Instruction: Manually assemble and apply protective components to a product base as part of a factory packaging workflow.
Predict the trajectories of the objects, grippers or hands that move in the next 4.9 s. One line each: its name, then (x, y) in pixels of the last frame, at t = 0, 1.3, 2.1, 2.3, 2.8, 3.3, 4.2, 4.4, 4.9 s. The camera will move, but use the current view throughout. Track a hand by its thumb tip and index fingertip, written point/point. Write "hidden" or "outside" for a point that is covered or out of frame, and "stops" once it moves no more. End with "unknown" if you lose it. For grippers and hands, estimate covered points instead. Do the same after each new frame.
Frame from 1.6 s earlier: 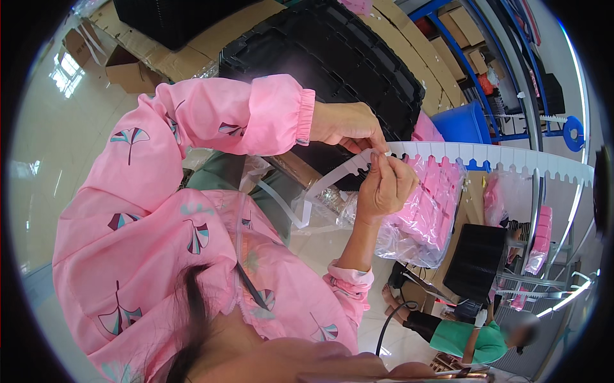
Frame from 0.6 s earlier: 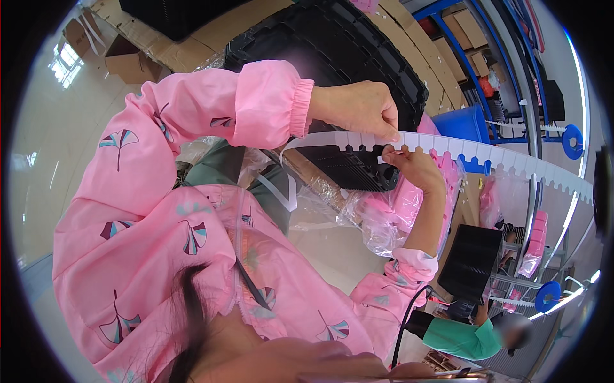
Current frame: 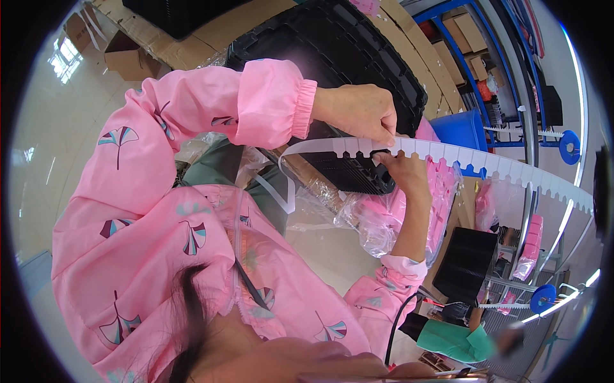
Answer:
long white notched sticker strip: (422, 147) (417, 130) (428, 137) (429, 132) (426, 128) (427, 110) (419, 125) (411, 179) (398, 168)
small white adhesive tab: hidden (378, 142) (421, 104) (417, 100) (411, 96) (409, 89) stops
small white adhesive tab: hidden hidden hidden hidden hidden hidden (410, 145) (328, 82) (272, 57)
left hand: (388, 144)/(382, 141) (390, 133)/(382, 131) (393, 159)/(387, 158) (393, 160)/(387, 161) (391, 161)/(386, 162) (408, 127)/(402, 127) (400, 137)/(396, 134) (392, 178)/(391, 174) (381, 181)/(381, 177)
right hand: (379, 160)/(385, 157) (374, 147)/(379, 147) (427, 106)/(426, 103) (423, 101)/(420, 99) (415, 98)/(415, 94) (429, 142)/(432, 139) (398, 135)/(400, 133) (341, 79)/(340, 79) (283, 55)/(283, 54)

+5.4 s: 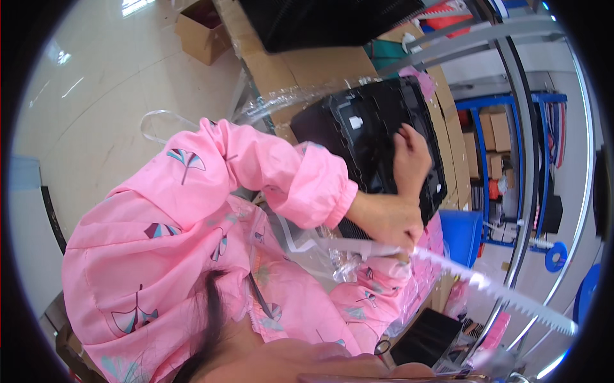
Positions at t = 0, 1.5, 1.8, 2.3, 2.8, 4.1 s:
long white notched sticker strip: (432, 257) (442, 249) (420, 281) stops
small white adhesive tab: (356, 123) (356, 123) (356, 123) (356, 123) (356, 123) (345, 115)
small white adhesive tab: hidden (445, 189) (423, 118) (409, 86) (405, 85) (413, 92)
left hand: (405, 244)/(406, 242) (402, 220)/(402, 212) (376, 196)/(375, 188) (367, 195)/(369, 190) (366, 194)/(365, 189) (348, 108)/(349, 105)
right hand: (394, 134)/(401, 124) (433, 182)/(435, 184) (421, 118)/(421, 119) (407, 89)/(408, 90) (410, 88)/(416, 79) (408, 220)/(409, 217)

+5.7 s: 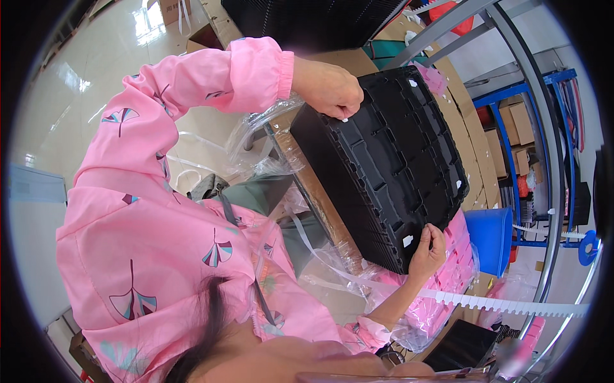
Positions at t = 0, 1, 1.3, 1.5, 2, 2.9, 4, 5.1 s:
small white adhesive tab: (344, 119) (436, 174) (432, 175) (432, 175) (417, 165) (416, 179) (415, 178) hidden
left hand: (342, 117)/(338, 112) (435, 173)/(433, 169) (435, 174)/(431, 172) (436, 174)/(431, 174) (430, 169)/(427, 177) (440, 179)/(424, 195) (437, 188)/(421, 195) (432, 176)/(420, 187)

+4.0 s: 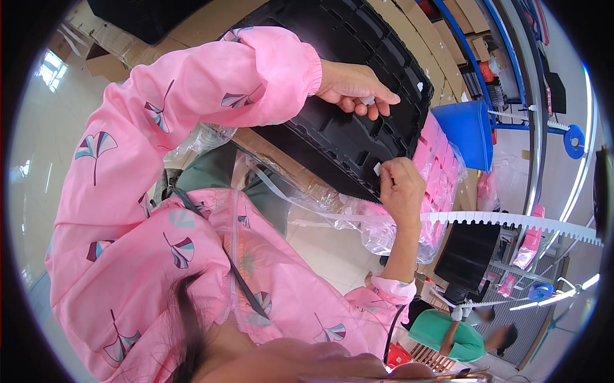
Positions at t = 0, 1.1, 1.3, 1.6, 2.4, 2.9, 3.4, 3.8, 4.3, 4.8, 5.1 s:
small white adhesive tab: (420, 86) (420, 86) (420, 86) (419, 87) (421, 87) (420, 87) (420, 92) (377, 66) hidden hidden hidden
left hand: (398, 104)/(381, 114) (388, 90)/(377, 105) (389, 92)/(378, 105) stops
right hand: (386, 168)/(389, 169) (406, 92)/(405, 88) (431, 91)/(431, 87) (421, 87)/(422, 84) (426, 88)/(426, 86) (420, 89)/(420, 88) (421, 100)/(421, 99) (385, 72)/(383, 70) outside stops

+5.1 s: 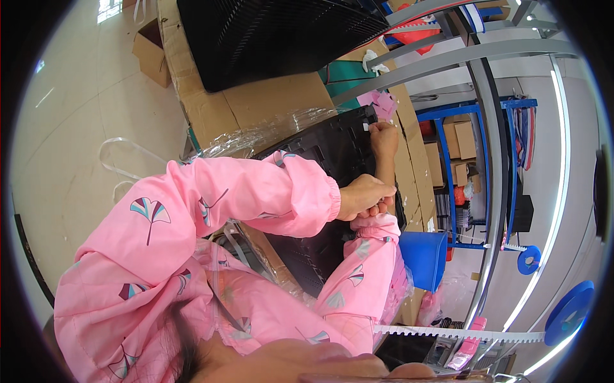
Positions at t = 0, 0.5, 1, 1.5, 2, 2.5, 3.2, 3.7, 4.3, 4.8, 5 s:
small white adhesive tab: (366, 126) (365, 126) (365, 126) (365, 127) (364, 126) (388, 155) hidden hidden hidden hidden hidden
left hand: (392, 189)/(386, 203) (396, 191)/(386, 205) (396, 190)/(386, 203) (397, 192)/(387, 205) (397, 191)/(388, 205) (393, 182)/(386, 199) (402, 234)/(392, 240) (455, 252)/(449, 253) (457, 248)/(447, 241) (418, 247)/(412, 244) (398, 247)/(394, 242)
right hand: (371, 125)/(371, 125) (371, 126)/(372, 128) (370, 123)/(370, 125) (369, 124)/(370, 126) (369, 126)/(370, 127) (395, 162)/(391, 163) (391, 248)/(394, 244) (385, 319)/(392, 316) (386, 316)/(391, 314) (381, 286)/(382, 288) (376, 286)/(378, 289)

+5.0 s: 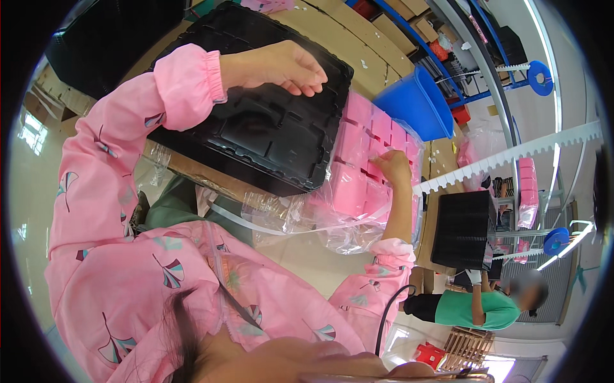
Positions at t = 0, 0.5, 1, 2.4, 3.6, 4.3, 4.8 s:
pink slotted protective sheet: hidden hidden (414, 116) (275, 52) (285, 58) stops
pink slotted protective sheet: (372, 158) (373, 152) (417, 125) (261, 51) (268, 56) (274, 54) (305, 44)
left hand: (321, 79)/(322, 82) (319, 101)/(321, 103) (396, 116)/(380, 122) (233, 34)/(231, 36) (286, 45)/(282, 48) (279, 28)/(267, 35) (266, 23)/(263, 26)
right hand: (374, 159)/(381, 162) (394, 157)/(395, 161) (461, 140)/(459, 140) (318, 108)/(332, 90) (319, 108)/(317, 94) (316, 103)/(317, 82) (358, 97)/(354, 88)

